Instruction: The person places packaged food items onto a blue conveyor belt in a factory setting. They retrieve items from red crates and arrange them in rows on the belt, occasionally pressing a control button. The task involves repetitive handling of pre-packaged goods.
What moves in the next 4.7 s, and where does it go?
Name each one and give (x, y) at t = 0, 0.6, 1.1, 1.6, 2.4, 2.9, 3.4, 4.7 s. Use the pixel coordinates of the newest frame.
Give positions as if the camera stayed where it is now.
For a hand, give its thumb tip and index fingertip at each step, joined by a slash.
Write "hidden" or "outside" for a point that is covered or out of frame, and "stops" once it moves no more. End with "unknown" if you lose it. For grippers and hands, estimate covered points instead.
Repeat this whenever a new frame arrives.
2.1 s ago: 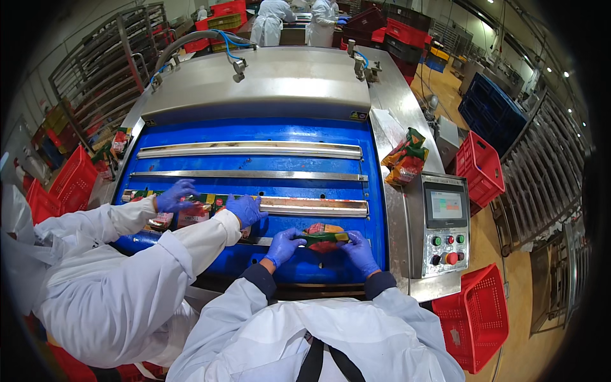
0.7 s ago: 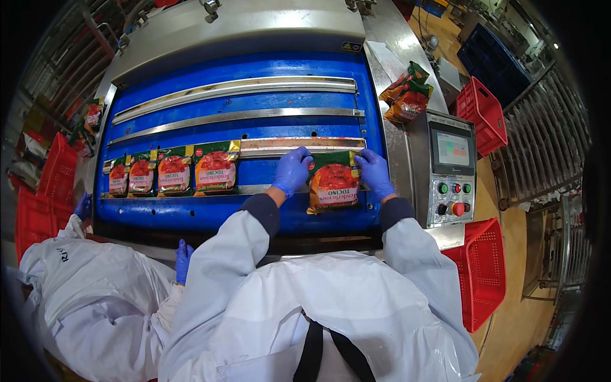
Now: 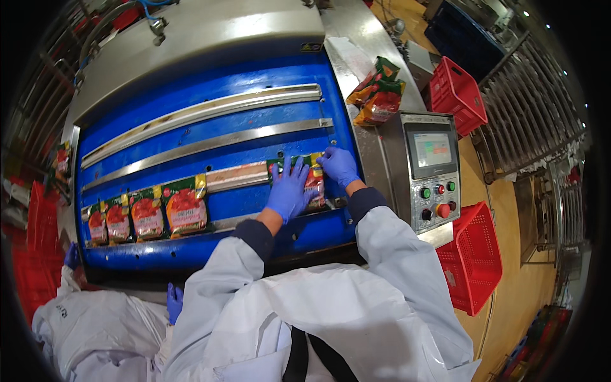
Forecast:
red and green tocino pouch: (302, 183) (314, 182) (286, 200) stops
red and green tocino pouch: (379, 105) (389, 109) (246, 159) (238, 199) (247, 191) stops
left hand: (312, 189)/(305, 165) (326, 188)/(318, 161) (263, 179)/(259, 169) (231, 204)/(222, 194) (218, 178)/(217, 178) (263, 194)/(250, 169) (241, 236)/(226, 221) (274, 231)/(254, 204)
right hand: (320, 159)/(326, 158) (395, 97)/(397, 97) (260, 172)/(265, 157) (260, 179)/(256, 171) (264, 160)/(267, 156) (267, 180)/(261, 172) (412, 187)/(420, 178) (362, 218)/(362, 211)

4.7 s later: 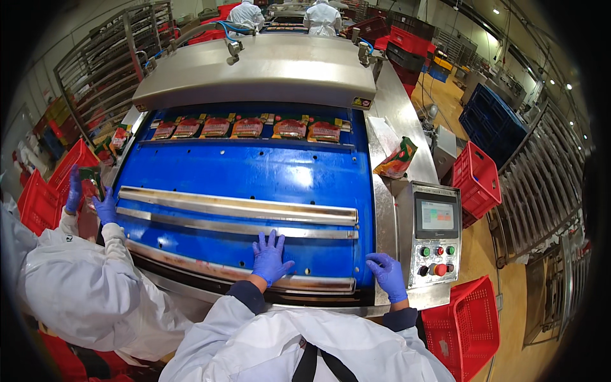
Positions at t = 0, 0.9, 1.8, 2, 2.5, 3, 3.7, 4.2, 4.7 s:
yellow plastic crate: hidden hidden outside outside outside outside (501, 330) (502, 325) (498, 329)
left hand: (292, 263)/(281, 236) (300, 249)/(289, 232) (358, 271)/(362, 254) (380, 319)/(392, 308) (381, 376)/(396, 365) outside (470, 323)/(473, 297) (468, 308)/(475, 282) (464, 321)/(468, 291)
right hand: (368, 263)/(369, 258) (357, 299)/(360, 292) outside outside outside unknown

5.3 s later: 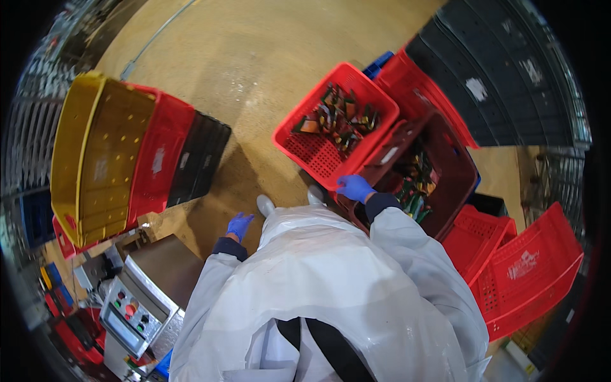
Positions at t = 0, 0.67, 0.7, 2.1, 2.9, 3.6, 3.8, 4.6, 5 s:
bunch of tocino pouches: hidden (407, 201) (407, 201) (400, 194) (207, 281) outside outside hidden hidden
red and green tocino pouch: hidden hidden hidden hidden hidden hidden (195, 381) (207, 370) (208, 372)
left hand: (252, 222)/(247, 212) (290, 167)/(284, 157) (295, 165)/(289, 154) (389, 192)/(388, 190) (218, 301)/(217, 294) outside outside (219, 369)/(218, 371) (217, 377)/(218, 376)
right hand: (336, 190)/(339, 185) (379, 213)/(384, 209) (382, 217)/(388, 214) (412, 196)/(412, 193) (220, 262)/(202, 254) outside (169, 377)/(166, 377) (196, 358)/(195, 361) (187, 364)/(187, 363)

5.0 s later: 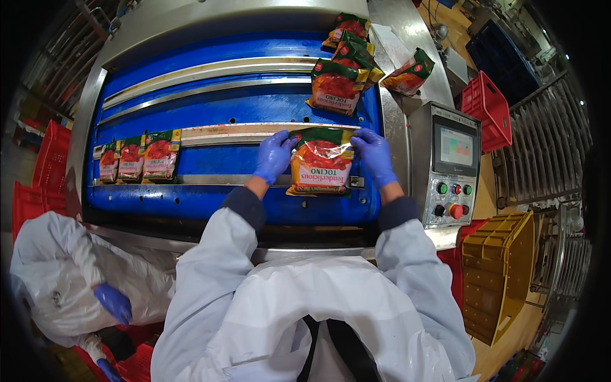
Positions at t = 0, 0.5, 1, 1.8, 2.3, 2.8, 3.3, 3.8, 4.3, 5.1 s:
red and green tocino pouch: (322, 162) (319, 153) (314, 151) stops
red and green tocino pouch: (337, 87) (337, 87) (326, 87) (249, 149) (263, 150) (258, 154) (261, 158) stops
red and green tocino pouch: (357, 59) (357, 59) (357, 59) (357, 59) (357, 59) (344, 71) (240, 90) (212, 156) (205, 151) (203, 153)
red and green tocino pouch: (355, 44) (355, 44) (355, 44) (355, 44) (355, 44) (355, 44) (355, 44) (355, 44) (355, 44) (334, 55)
left hand: (295, 141)/(292, 138) (309, 142)/(311, 120) (317, 150)/(308, 129) (225, 143)/(224, 135) (243, 133)/(236, 127) (282, 157)/(274, 134) (234, 116)/(217, 96) (199, 143)/(194, 141) (230, 147)/(220, 124) (273, 111)/(260, 90)
right hand: (351, 140)/(351, 137) (341, 134)/(345, 131) (337, 80)/(339, 73) (275, 125)/(277, 121) (290, 127)/(291, 125) (368, 85)/(373, 83) (264, 71)/(271, 66) (234, 129)/(236, 128) (240, 120)/(240, 115) (355, 57)/(354, 53)

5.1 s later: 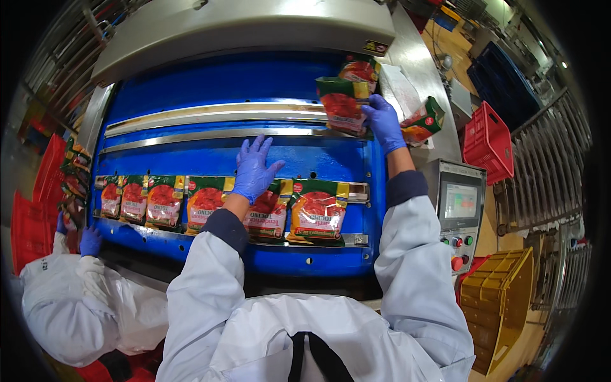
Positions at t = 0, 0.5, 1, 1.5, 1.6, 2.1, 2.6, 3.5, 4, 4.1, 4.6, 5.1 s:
red and green tocino pouch: (344, 105) (409, 162) stops
red and green tocino pouch: (360, 71) (360, 71) (352, 75) (386, 80) (400, 70) (412, 108) stops
left hand: (280, 164)/(266, 140) (321, 151)/(318, 131) (340, 73)/(325, 71) (379, 81)/(377, 72) (392, 76)/(391, 68) (382, 113)/(385, 100) (414, 229)/(427, 219) (398, 379)/(408, 379) outside outside outside outside
right hand: (364, 107)/(364, 101) (407, 184)/(418, 177) (422, 250)/(426, 241) (437, 251)/(440, 245) (442, 253)/(445, 247) (432, 260)/(439, 247) (392, 334)/(395, 332) outside outside outside outside outside

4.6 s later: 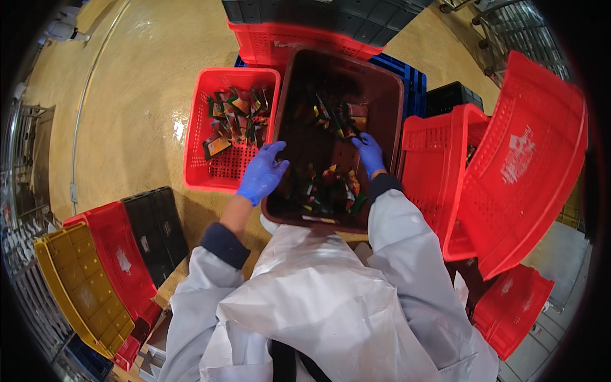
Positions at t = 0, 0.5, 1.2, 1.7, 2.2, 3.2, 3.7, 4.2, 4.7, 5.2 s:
bunch of tocino pouches: (336, 117) (329, 112) (328, 150) (255, 198) outside outside stops
left hand: (285, 164)/(281, 145) (316, 115)/(301, 122) (308, 151)/(307, 148) (262, 225)/(260, 220) outside outside outside outside outside outside
right hand: (353, 140)/(362, 133) (329, 125)/(343, 115) (339, 146)/(335, 140) (278, 191)/(259, 180) outside outside outside outside outside outside

